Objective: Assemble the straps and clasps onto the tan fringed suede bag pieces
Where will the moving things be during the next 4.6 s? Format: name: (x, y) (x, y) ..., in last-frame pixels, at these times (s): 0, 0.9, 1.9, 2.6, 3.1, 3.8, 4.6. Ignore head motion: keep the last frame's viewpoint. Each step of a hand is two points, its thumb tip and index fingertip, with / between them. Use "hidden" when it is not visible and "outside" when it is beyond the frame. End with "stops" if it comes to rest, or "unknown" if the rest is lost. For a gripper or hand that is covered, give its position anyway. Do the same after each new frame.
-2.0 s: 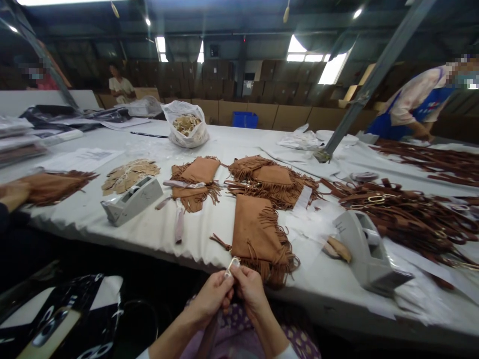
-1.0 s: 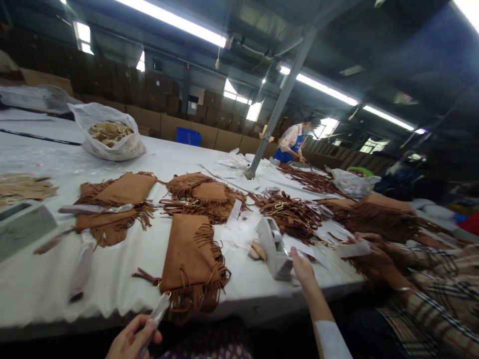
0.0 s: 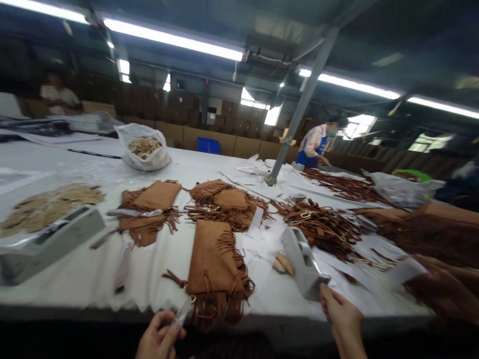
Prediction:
tan fringed suede bag: (216, 262) (216, 262) (216, 262) (216, 262) (213, 272) (206, 258) (197, 256)
wrapped strap with metal clasps: hidden (180, 315) (172, 325) (180, 318) (185, 353) (182, 321) (175, 333)
piece of clear tape: (322, 280) (183, 309) (182, 310) (184, 309) hidden hidden hidden
right hand: (317, 282)/(320, 289) (177, 315)/(177, 332) (188, 308)/(189, 327) (179, 315)/(183, 302) (194, 326)/(194, 326) (208, 292)/(203, 276) (194, 322)/(184, 299)

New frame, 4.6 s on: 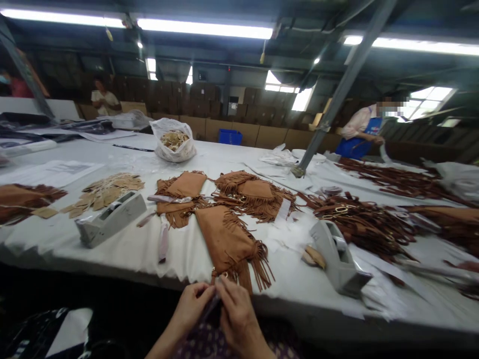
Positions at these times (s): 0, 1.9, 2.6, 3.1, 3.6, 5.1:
tan fringed suede bag: (228, 241) hidden hidden (231, 239) (229, 237) (221, 216)
wrapped strap with metal clasps: (212, 304) hidden hidden (224, 293) (215, 300) hidden
white tissue paper strip: hidden (298, 244) (283, 230) (258, 262) (253, 258) hidden
right hand: (228, 298)/(219, 277) (318, 267)/(311, 261) (288, 237)/(285, 240) (259, 254)/(258, 266) (254, 255)/(253, 256) unknown

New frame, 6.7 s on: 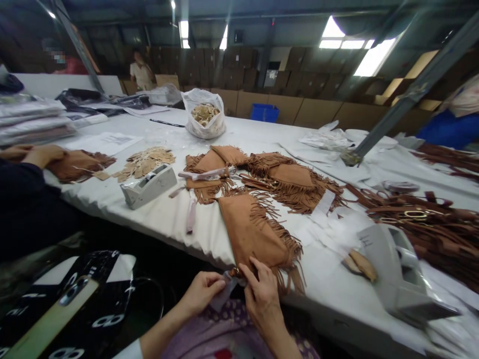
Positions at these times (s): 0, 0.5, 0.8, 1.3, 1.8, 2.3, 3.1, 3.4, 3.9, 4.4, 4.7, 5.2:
wrapped strap with metal clasps: (229, 283) (225, 284) (226, 283) (227, 288) (227, 290) (228, 279) (233, 280) (233, 279) (232, 275) (231, 275) (224, 275) (226, 273)
white tissue paper strip: (224, 292) (222, 288) (225, 283) (225, 291) (225, 295) (226, 283) (232, 279) (233, 278) (232, 274) (231, 273) (224, 273) (227, 269)
left hand: (228, 281)/(229, 287) (222, 282)/(228, 281) (227, 287)/(232, 279) (229, 289)/(231, 287) (238, 290)/(241, 281) (237, 263)/(236, 275) (239, 284)/(237, 281) (235, 268)/(238, 279) (230, 262)/(234, 269) (230, 261)/(234, 249) (228, 271)/(227, 277) (228, 271)/(226, 286)
right hand: (252, 280)/(241, 263) (242, 273)/(233, 266) (242, 272)/(233, 270) (241, 271)/(234, 270) (242, 271)/(235, 268) (251, 268)/(247, 260) (238, 278)/(236, 281) (240, 279)/(238, 282) (239, 273)/(234, 268) (232, 271)/(231, 282) (231, 270)/(235, 286) (228, 271)/(231, 286)

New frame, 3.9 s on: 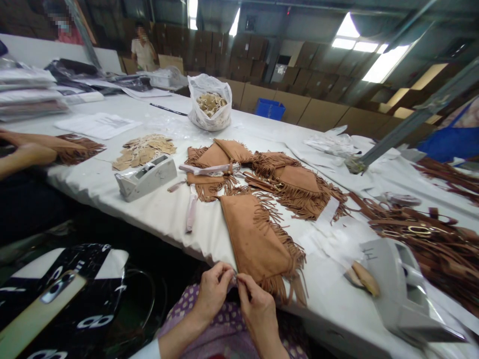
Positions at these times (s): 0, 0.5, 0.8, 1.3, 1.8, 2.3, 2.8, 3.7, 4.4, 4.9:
wrapped strap with metal clasps: (232, 283) (231, 284) (224, 284) (226, 281) (222, 286) (234, 293) (229, 308) (243, 298) hidden hidden
white tissue paper strip: (232, 282) (231, 282) (224, 281) (228, 277) (223, 284) (236, 290) (232, 304) (245, 296) hidden hidden
piece of clear tape: hidden hidden hidden hidden hidden hidden hidden hidden (446, 323) outside
left hand: (231, 270)/(235, 277) (231, 269)/(235, 255) (230, 280)/(226, 284) (229, 280)/(225, 295) (230, 285)/(226, 295) (231, 302)/(242, 294) (220, 319)/(232, 318) (250, 297)/(237, 309) unknown
right hand: (240, 282)/(235, 275) (233, 280)/(231, 291) (233, 279)/(234, 296) (230, 280)/(230, 295) (230, 281)/(230, 297) (239, 282)/(240, 296) (241, 288)/(239, 299) (255, 295)/(251, 315) (456, 327)/(445, 332) outside

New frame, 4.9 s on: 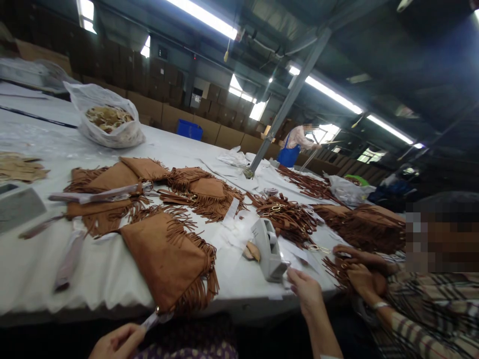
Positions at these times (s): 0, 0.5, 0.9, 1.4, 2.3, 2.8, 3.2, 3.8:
wrapped strap with metal clasps: hidden (143, 318) (142, 323) (143, 322) (143, 323) (143, 325) (140, 331) (131, 357)
white tissue paper strip: hidden (146, 312) (146, 317) (147, 316) (147, 317) (146, 318) (143, 323) (143, 323)
piece of clear tape: (287, 265) (267, 292) (150, 323) (147, 318) (147, 317) (146, 318) (143, 323) hidden
right hand: (287, 266)/(286, 270) (269, 291)/(270, 298) (149, 326)/(151, 338) (143, 319)/(144, 329) (139, 322)/(144, 334) (147, 328)/(160, 305) (142, 330)/(170, 288) (142, 323)/(144, 303)

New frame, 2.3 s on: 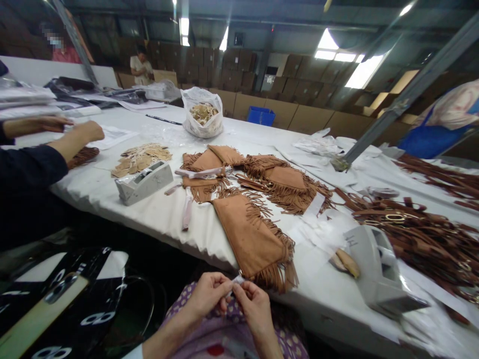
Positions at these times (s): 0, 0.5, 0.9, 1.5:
wrapped strap with metal clasps: (234, 284) (233, 286) (232, 289) (228, 305)
left hand: (235, 280)/(233, 292) (232, 284)/(232, 295) (236, 280)/(229, 285) (231, 289)/(233, 285)
right hand: (233, 282)/(234, 293) (238, 290)/(244, 276) (237, 290)/(252, 267) (236, 284)/(234, 269)

